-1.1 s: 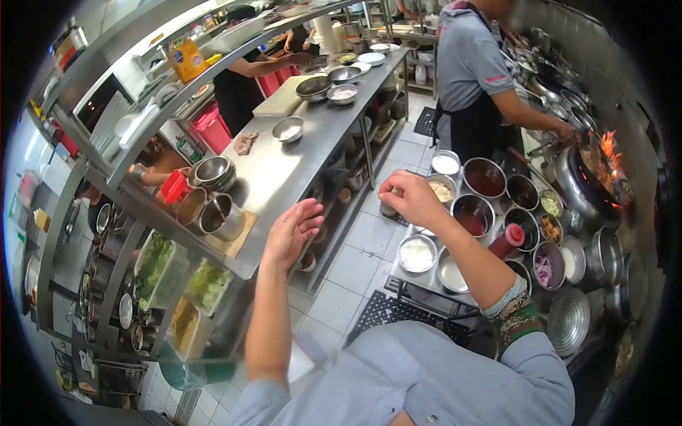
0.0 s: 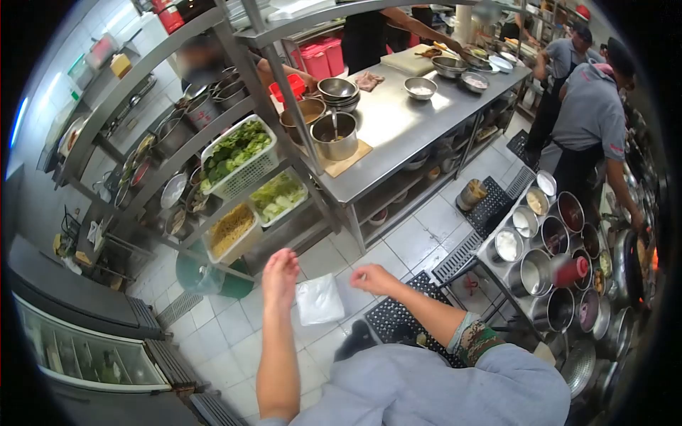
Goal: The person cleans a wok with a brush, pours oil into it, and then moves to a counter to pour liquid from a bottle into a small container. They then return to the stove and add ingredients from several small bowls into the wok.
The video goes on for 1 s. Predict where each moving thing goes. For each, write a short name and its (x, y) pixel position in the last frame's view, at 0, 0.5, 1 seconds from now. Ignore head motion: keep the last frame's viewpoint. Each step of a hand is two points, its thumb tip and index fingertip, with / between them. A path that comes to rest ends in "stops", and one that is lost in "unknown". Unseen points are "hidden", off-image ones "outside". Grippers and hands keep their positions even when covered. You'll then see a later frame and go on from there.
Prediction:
left hand: (283, 252)/(287, 250) (173, 355)/(174, 357) (157, 374)/(157, 375)
right hand: (353, 283)/(353, 281) (332, 315)/(336, 314) (340, 331)/(345, 333)

